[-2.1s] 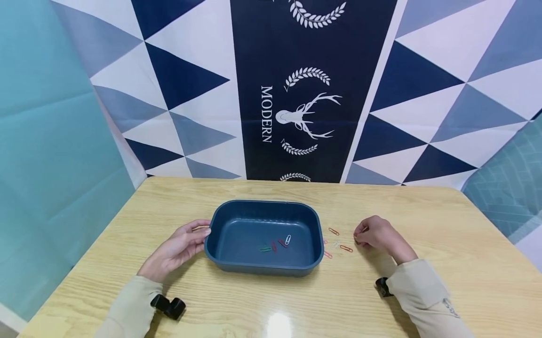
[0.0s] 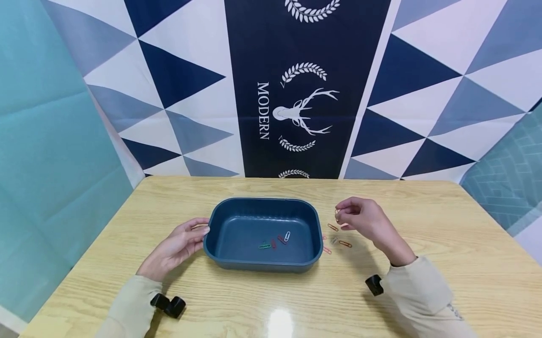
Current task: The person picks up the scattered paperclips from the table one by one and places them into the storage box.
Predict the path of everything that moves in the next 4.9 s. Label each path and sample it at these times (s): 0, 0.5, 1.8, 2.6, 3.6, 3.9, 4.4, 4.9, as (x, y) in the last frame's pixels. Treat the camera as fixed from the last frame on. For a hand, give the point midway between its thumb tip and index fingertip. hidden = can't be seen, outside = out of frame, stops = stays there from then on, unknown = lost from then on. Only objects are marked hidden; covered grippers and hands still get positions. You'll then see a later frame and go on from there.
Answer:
red paperclip: (337, 215) (324, 221) (297, 253) stops
right hand: (346, 213) (333, 216) (314, 228) (318, 222) (350, 223) (355, 229) (353, 243) (354, 248)

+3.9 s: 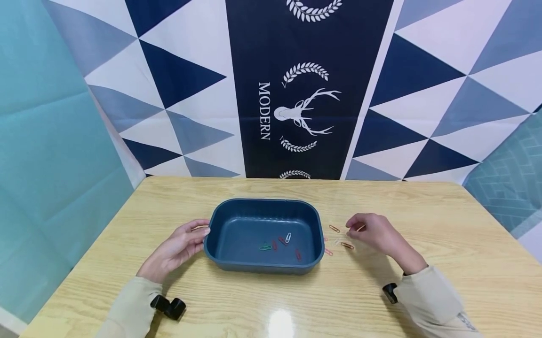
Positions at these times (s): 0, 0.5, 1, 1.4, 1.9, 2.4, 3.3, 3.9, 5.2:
red paperclip: (346, 245) (345, 244) (346, 246) (345, 246) (345, 243) (348, 235) (342, 225) (338, 224) (287, 219)
right hand: (357, 231) (355, 245) (356, 250) (357, 250) (355, 246) (358, 238) (351, 225) (348, 223) (293, 220)

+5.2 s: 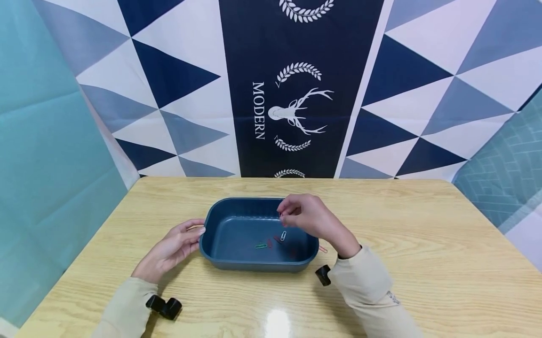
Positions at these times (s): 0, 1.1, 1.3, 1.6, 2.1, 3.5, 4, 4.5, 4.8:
red paperclip: (282, 217) hidden hidden hidden (275, 249) stops
right hand: (288, 217) (287, 226) (287, 226) (287, 223) (289, 221) (339, 221) (338, 227) stops

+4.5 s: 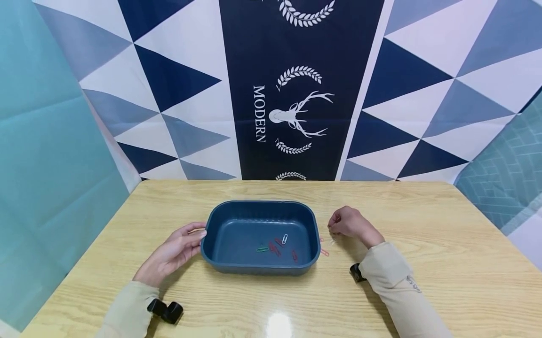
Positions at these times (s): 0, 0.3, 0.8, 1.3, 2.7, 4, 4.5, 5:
red paperclip: (331, 230) (333, 230) (335, 230) (336, 229) (350, 216) hidden hidden hidden
right hand: (341, 229) (340, 228) (343, 226) (343, 226) (358, 211) (309, 229) (304, 232) (304, 233)

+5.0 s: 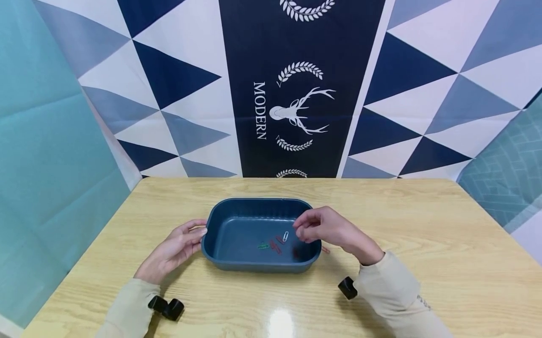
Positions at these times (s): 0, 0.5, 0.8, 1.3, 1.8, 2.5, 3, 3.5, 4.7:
right hand: (305, 230) (306, 230) (306, 233) (310, 235) (330, 222) (342, 240) (346, 244) stops

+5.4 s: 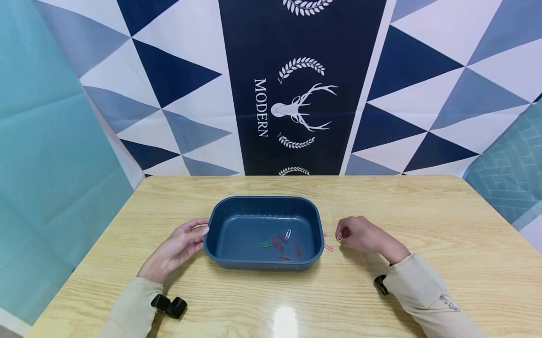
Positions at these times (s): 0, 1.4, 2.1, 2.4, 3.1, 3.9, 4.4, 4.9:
white paperclip: (339, 238) (336, 227) (326, 225) (315, 225) (300, 229) (295, 236) (286, 255) (286, 255)
right hand: (350, 241) (345, 226) (334, 221) (325, 221) (309, 225) (305, 232) (299, 229) (299, 230)

